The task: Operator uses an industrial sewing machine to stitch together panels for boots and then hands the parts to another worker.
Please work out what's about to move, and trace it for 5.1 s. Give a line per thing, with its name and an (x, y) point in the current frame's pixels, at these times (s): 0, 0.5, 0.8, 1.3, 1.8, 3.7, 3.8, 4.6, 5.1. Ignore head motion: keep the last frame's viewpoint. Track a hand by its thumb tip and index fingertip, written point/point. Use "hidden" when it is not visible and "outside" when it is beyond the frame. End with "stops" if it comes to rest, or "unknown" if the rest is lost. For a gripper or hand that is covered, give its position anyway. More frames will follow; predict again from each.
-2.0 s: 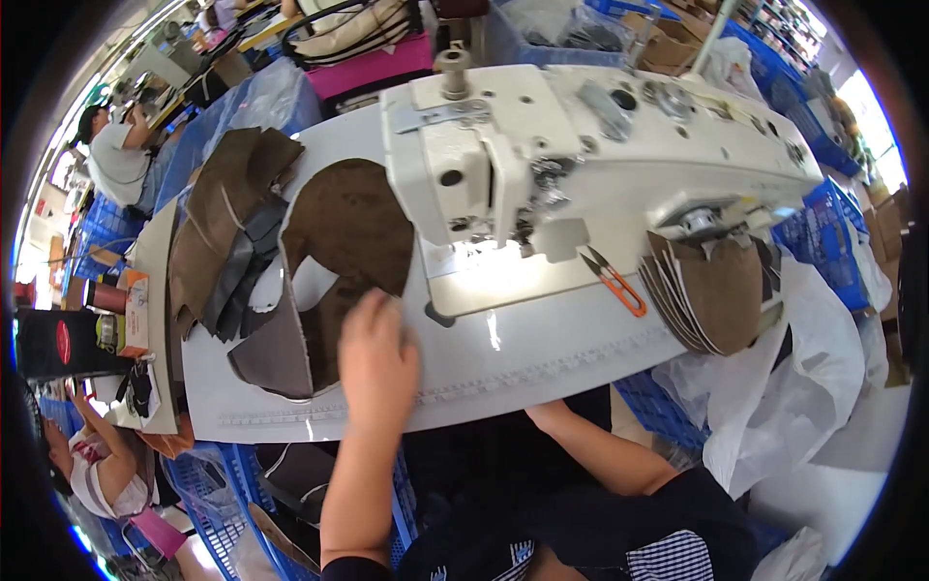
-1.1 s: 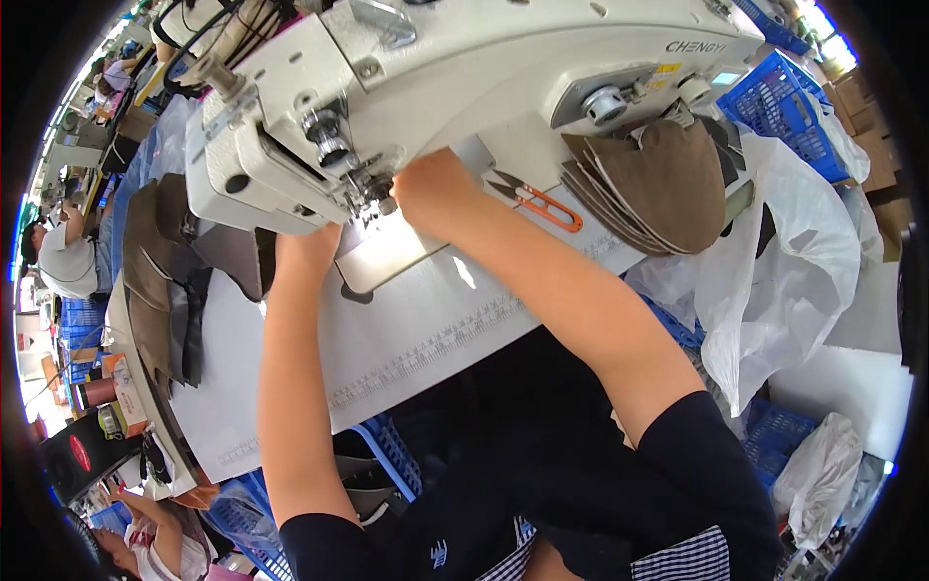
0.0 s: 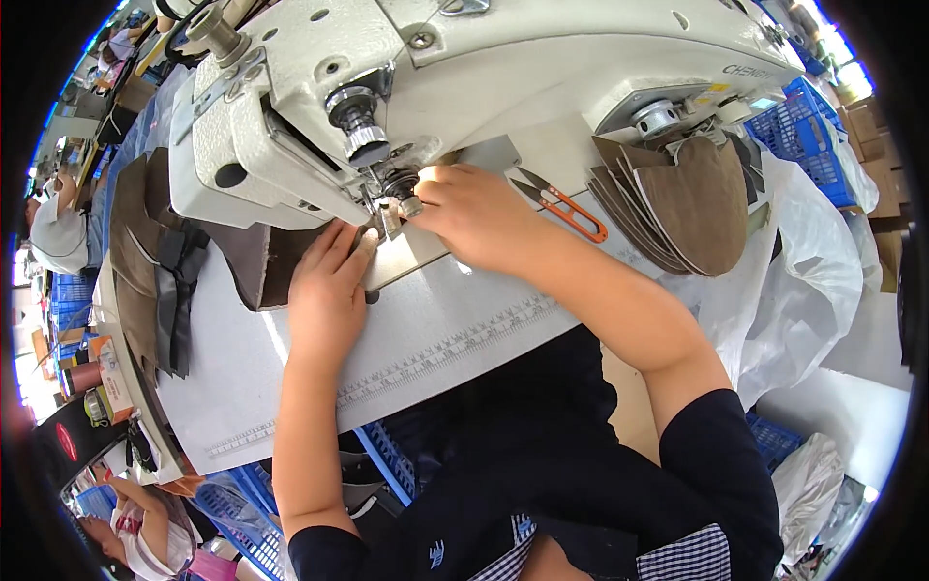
stitched brown boot upper: (264, 261) (266, 263) (270, 270) (270, 273) (265, 264) (257, 249) (249, 238) (258, 291) (262, 300)
left hand: (347, 272)/(366, 237) (358, 263)/(371, 236) (355, 272)/(372, 238) (356, 274)/(370, 243) (353, 261)/(370, 235) (348, 245)/(356, 221) (342, 240)/(351, 213) (316, 336)/(295, 296) (306, 359)/(287, 321)
right hand: (430, 227)/(426, 222) (431, 222)/(415, 204) (432, 228)/(415, 213) (432, 230)/(418, 218) (431, 224)/(413, 211) (437, 208)/(430, 206) (438, 209)/(427, 203) (447, 393)/(410, 379) (474, 384)/(447, 369)

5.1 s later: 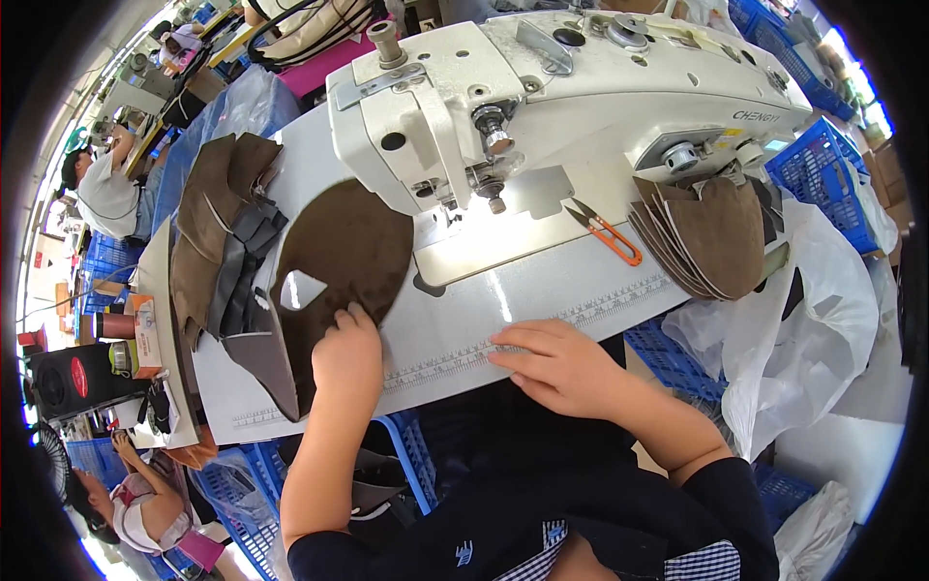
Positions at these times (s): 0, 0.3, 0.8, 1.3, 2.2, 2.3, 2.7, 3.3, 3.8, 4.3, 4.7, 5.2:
stitched brown boot upper: (331, 283) (320, 318) (305, 349) (197, 428) (217, 579) (258, 572) (330, 504) (353, 494) (372, 485) stops
long brown boot shaft panel: (211, 218) (211, 218) (211, 218) (211, 218) (211, 218) (211, 218) (211, 218) (221, 177) (203, 265) (318, 344) (342, 309) (337, 294)
rounded brown toe panel: (718, 235) (718, 235) (718, 235) (718, 235) (718, 235) (718, 235) (718, 235) (727, 223) (704, 235) (525, 325) (532, 324) (532, 322)
left hand: (359, 346)/(349, 308) (339, 372)/(331, 333) (324, 404)/(324, 368) (227, 469)/(226, 454) outside outside (288, 511)/(276, 504) (220, 187)/(212, 191) (183, 318)/(180, 278) (403, 366)/(424, 312) (418, 320)/(448, 274) (450, 304)/(458, 267)
right hand: (519, 379)/(498, 359) (524, 392)/(505, 374) (511, 419)/(490, 405) (489, 418)/(465, 408) (472, 385)/(450, 379) (473, 379)/(451, 371) (478, 376)/(457, 365) (691, 293)/(698, 271) (704, 304)/(713, 300) (537, 336)/(536, 314) (520, 288)/(512, 257) (515, 286)/(500, 258)

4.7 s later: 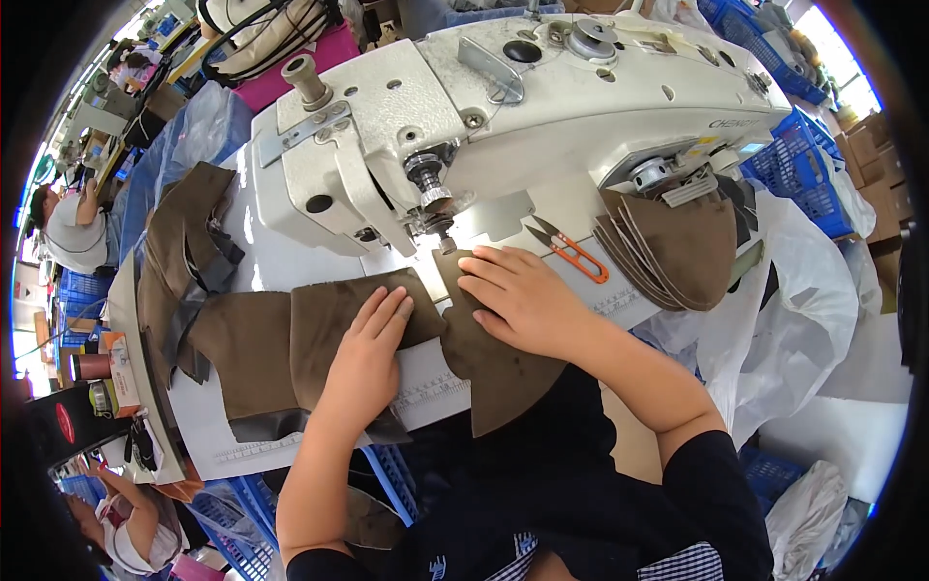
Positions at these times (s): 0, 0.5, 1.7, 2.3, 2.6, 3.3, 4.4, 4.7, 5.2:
long brown boot shaft panel: (305, 346) (300, 329) (285, 321) (282, 321) (282, 321) stops
rounded brown toe panel: (496, 349) (497, 346) (478, 338) (470, 336) (475, 339) (474, 333) (468, 329) (468, 319) (466, 307)
left hand: (381, 352)/(406, 303) (412, 334)/(417, 295) (388, 319)/(409, 284) (388, 316)/(403, 286) (388, 313)/(407, 279) (394, 312)/(417, 280) (395, 296)/(416, 282) (398, 304)/(416, 283) (393, 298)/(409, 276)
right hand: (482, 313)/(471, 283) (477, 312)/(459, 285) (458, 299)/(442, 266) (459, 300)/(443, 268) (461, 297)/(445, 268) (469, 300)/(449, 274) (461, 293)/(436, 274) (465, 310)/(441, 289) (460, 296)/(437, 273)

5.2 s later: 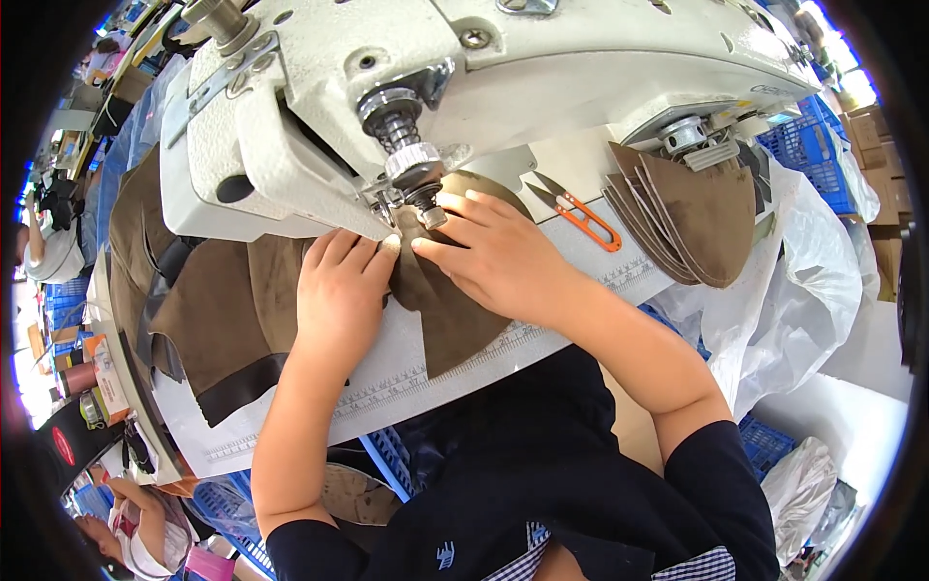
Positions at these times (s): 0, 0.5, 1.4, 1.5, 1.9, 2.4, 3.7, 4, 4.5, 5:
long brown boot shaft panel: (247, 305) (242, 303) (243, 298) (243, 301) (256, 294) (235, 305) (200, 235) (269, 278) (259, 263) (256, 260)
rounded brown toe panel: (457, 283) (451, 269) (455, 260) (451, 260) (450, 265) (454, 232) (449, 211) (461, 197) (462, 196) (463, 204)
left hand: (372, 272)/(389, 246) (365, 255)/(376, 235) (363, 252)/(377, 230) (363, 253)/(376, 231) (197, 324)/(194, 324) (174, 358)/(161, 337) (304, 233)/(320, 204) (362, 317)/(380, 281) (371, 290)/(392, 260) (389, 301)/(394, 259)
right hand: (450, 268)/(421, 243) (440, 244)/(422, 223) (440, 243)/(423, 224) (439, 242)/(422, 224) (449, 242)/(440, 229) (420, 300)/(406, 274) (443, 278)/(432, 237) (444, 269)/(424, 249) (443, 252)/(424, 238) (453, 279)/(438, 258)

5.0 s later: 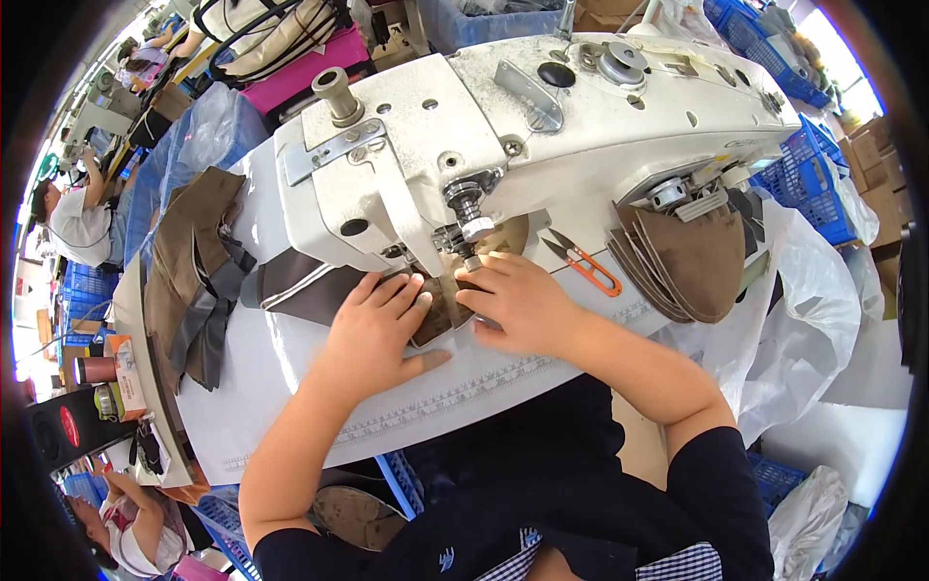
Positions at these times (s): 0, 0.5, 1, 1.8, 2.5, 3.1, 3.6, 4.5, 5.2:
long brown boot shaft panel: (308, 288) (313, 292) (314, 296) (318, 288) (324, 293) (327, 292) (322, 289) (310, 277) (284, 263)
rounded brown toe panel: (491, 254) (493, 252) (497, 252) (456, 278) (453, 282) (452, 283) (455, 275) hidden hidden
left hand: (422, 334)/(429, 298) (431, 330)/(426, 299) (432, 326)/(427, 301) (420, 299)/(413, 279) (420, 301)/(416, 284) (421, 301)/(416, 283) (422, 318)/(425, 291) (413, 303)/(422, 287) (402, 281)/(407, 276)
right hand: (479, 318)/(467, 299) (466, 318)/(465, 299) (464, 317)/(457, 294) (458, 291)/(459, 276) (458, 294)/(460, 280) (462, 295)/(459, 279) (468, 302)/(456, 289) (474, 285)/(460, 275) (474, 263)/(466, 262)

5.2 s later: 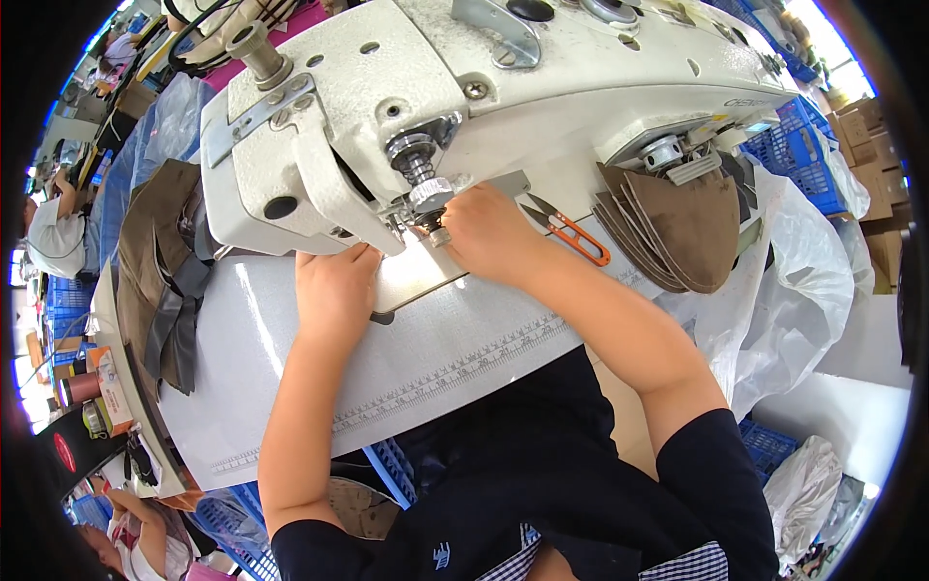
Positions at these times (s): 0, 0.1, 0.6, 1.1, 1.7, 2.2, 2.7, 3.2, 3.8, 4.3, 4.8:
long brown boot shaft panel: (239, 254) (238, 255) (242, 251) (245, 246) (231, 343) (305, 532) (322, 531) (349, 509) stops
rounded brown toe panel: hidden hidden hidden hidden (293, 268) (205, 366) (193, 479) (305, 512) stops
long brown boot shaft panel: (148, 254) (148, 254) (148, 254) (148, 254) (148, 254) (148, 254) (148, 254) (148, 254) (149, 232) (90, 326) (263, 360)
rounded brown toe panel: (690, 228) (690, 228) (690, 228) (690, 228) (690, 228) (690, 228) (690, 228) (690, 228) (699, 218) (688, 208) (467, 330)
left hand: (370, 260)/(375, 254) (370, 259)/(375, 254) (364, 258)/(375, 247) (342, 265)/(359, 240) (310, 400)/(304, 354) (199, 486)/(195, 463) (258, 523)/(243, 501) (246, 501)/(212, 502) (157, 221)/(150, 222) (83, 362)/(74, 355) (348, 393)/(368, 337)
right hand: (446, 235)/(437, 235) (446, 235)/(439, 235) (443, 236)/(431, 232) (449, 247)/(431, 229) (469, 385)/(436, 372) (347, 423)/(323, 374) (338, 512)/(270, 468) (388, 481)/(322, 441) (656, 277)/(656, 253) (699, 260)/(707, 249) (512, 377)/(502, 360)

